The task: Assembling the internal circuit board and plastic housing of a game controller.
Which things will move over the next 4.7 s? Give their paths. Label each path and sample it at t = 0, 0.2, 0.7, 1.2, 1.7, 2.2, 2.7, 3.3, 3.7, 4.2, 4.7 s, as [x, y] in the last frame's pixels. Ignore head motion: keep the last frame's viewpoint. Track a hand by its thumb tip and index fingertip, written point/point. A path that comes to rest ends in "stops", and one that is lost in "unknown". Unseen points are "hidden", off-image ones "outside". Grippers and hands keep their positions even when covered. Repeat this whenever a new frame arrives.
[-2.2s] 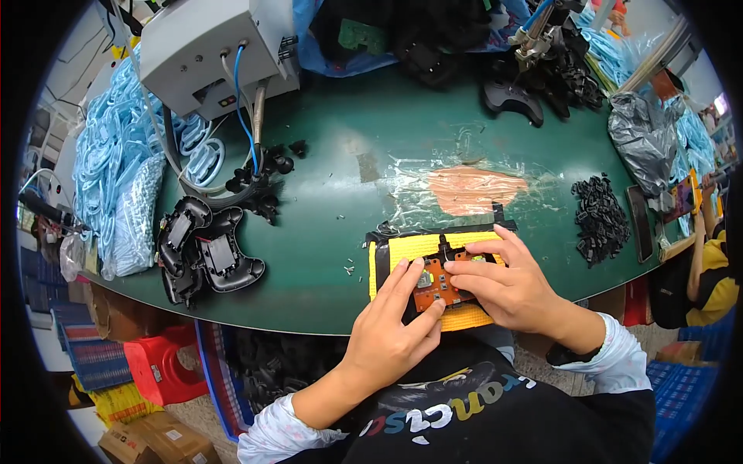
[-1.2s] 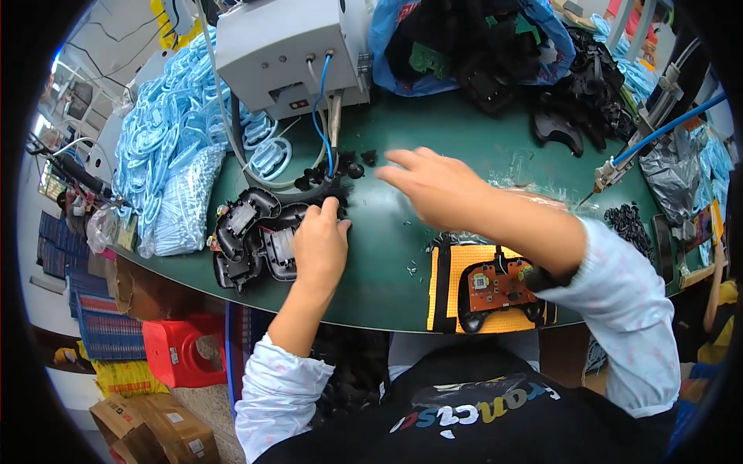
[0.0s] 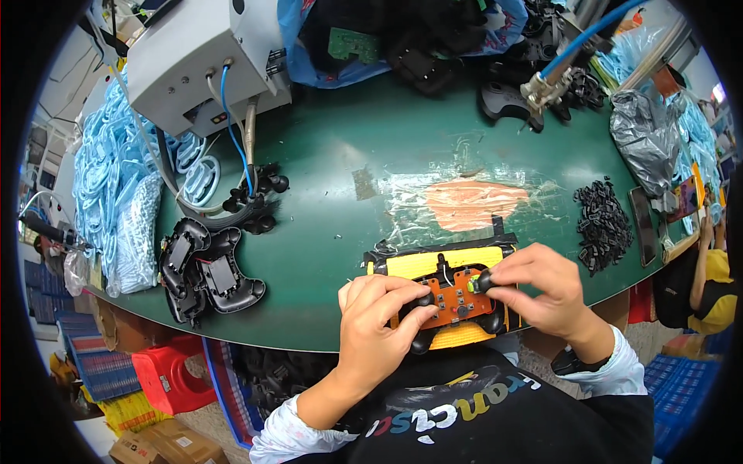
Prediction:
right hand: [492, 290]/[498, 277] [484, 298]/[490, 286] [488, 296]/[486, 285] [490, 296]/[487, 287] [491, 297]/[487, 284] [487, 300]/[486, 291] [486, 299]/[488, 292] [486, 299]/[489, 293] [485, 302]/[488, 294] [482, 301]/[484, 289] [481, 291]/[484, 282]

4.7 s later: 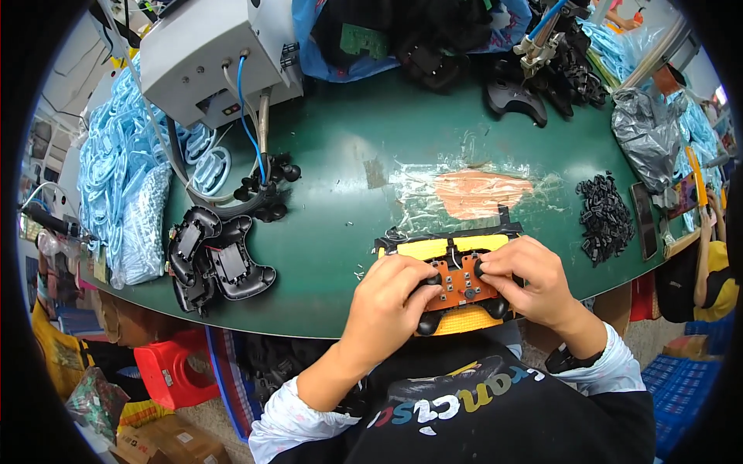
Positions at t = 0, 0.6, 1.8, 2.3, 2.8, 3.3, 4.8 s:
black controller back shell: [457, 293] [458, 289] [460, 289] [462, 297] [458, 294] [473, 313] [463, 280]
black controller front cover: [514, 100] [514, 100] [509, 149] [468, 283] [459, 282] [476, 308] [467, 295]
left hand: [433, 288]/[431, 269] [412, 310]/[410, 306] [378, 308]/[381, 295] [438, 308]/[412, 259] [437, 305]/[416, 260] [458, 330]/[452, 285] [442, 309]/[443, 283]
right hand: [488, 276]/[490, 267] [485, 282]/[489, 271] [531, 161]/[521, 123] [493, 307]/[499, 258] [479, 313]/[481, 263] [477, 322]/[483, 287] [491, 293]/[497, 265]

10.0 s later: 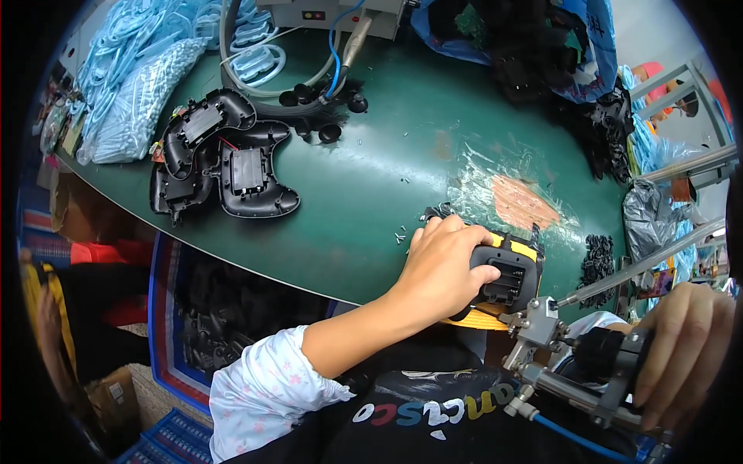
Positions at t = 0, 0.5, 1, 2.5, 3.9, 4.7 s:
pneumatic screwdriver with blue hose: [604, 360] [570, 342] [688, 171] [634, 128] stops
left hand: [492, 270]/[486, 241] [480, 271]/[473, 239] [480, 309]/[492, 259] [514, 118]/[507, 90] [442, 340]/[465, 328] [473, 235]/[462, 230]
right hand: [694, 354]/[700, 338] [632, 436]/[674, 409] unknown

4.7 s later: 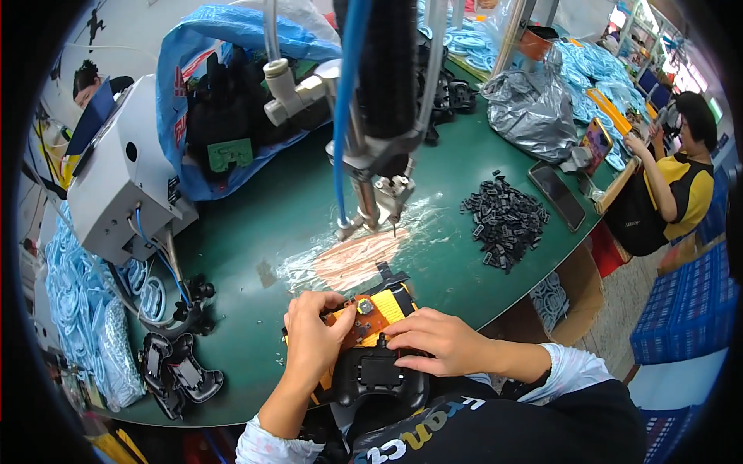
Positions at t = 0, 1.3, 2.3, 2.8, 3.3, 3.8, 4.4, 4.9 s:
black controller back shell: [378, 376] [375, 365] [375, 365] hidden hidden hidden [374, 344] [373, 342]
orange circuit board: [358, 321] [341, 311] [352, 336] [360, 338] [356, 361] [360, 346] [383, 328] [375, 335]
left hand: [349, 308]/[341, 308] [342, 330]/[330, 313] [349, 336]/[350, 319] [355, 343]/[349, 322] [348, 354]/[353, 340] [363, 342]/[357, 328] [381, 374]/[357, 365] [379, 378]/[366, 361]
right hand: [400, 365]/[393, 345] [410, 304]/[408, 298] [388, 336]/[385, 329] [385, 345]/[383, 336] [380, 378]/[342, 318] [380, 342]/[356, 301] [406, 306]/[399, 289] [393, 325]/[387, 310]

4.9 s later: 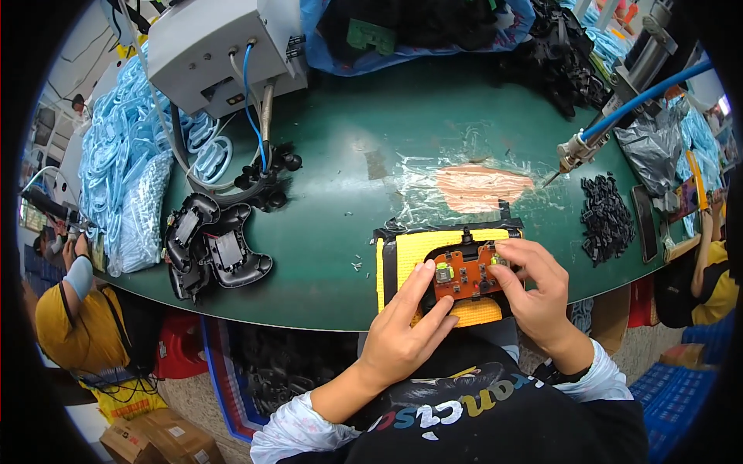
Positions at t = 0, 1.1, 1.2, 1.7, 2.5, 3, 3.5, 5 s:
black thumbstick cap: hidden hidden hidden hidden hidden hidden [357, 282] [431, 263]
black thumbstick cap: hidden hidden hidden hidden hidden [287, 151] [436, 200] [481, 257]
left hand: [448, 320]/[450, 297] [446, 315]/[461, 293] [445, 316]/[459, 292] [432, 305]/[427, 297] [274, 198]/[270, 189] [326, 269]/[327, 253] [370, 288]/[367, 263] [431, 273]/[433, 254]
right hand: [493, 268]/[498, 249] [491, 281]/[488, 271] [491, 280]/[483, 271] [497, 275]/[486, 270] [493, 273]/[482, 266] [303, 172]/[298, 166] [457, 214]/[449, 198] [488, 269]/[488, 257]

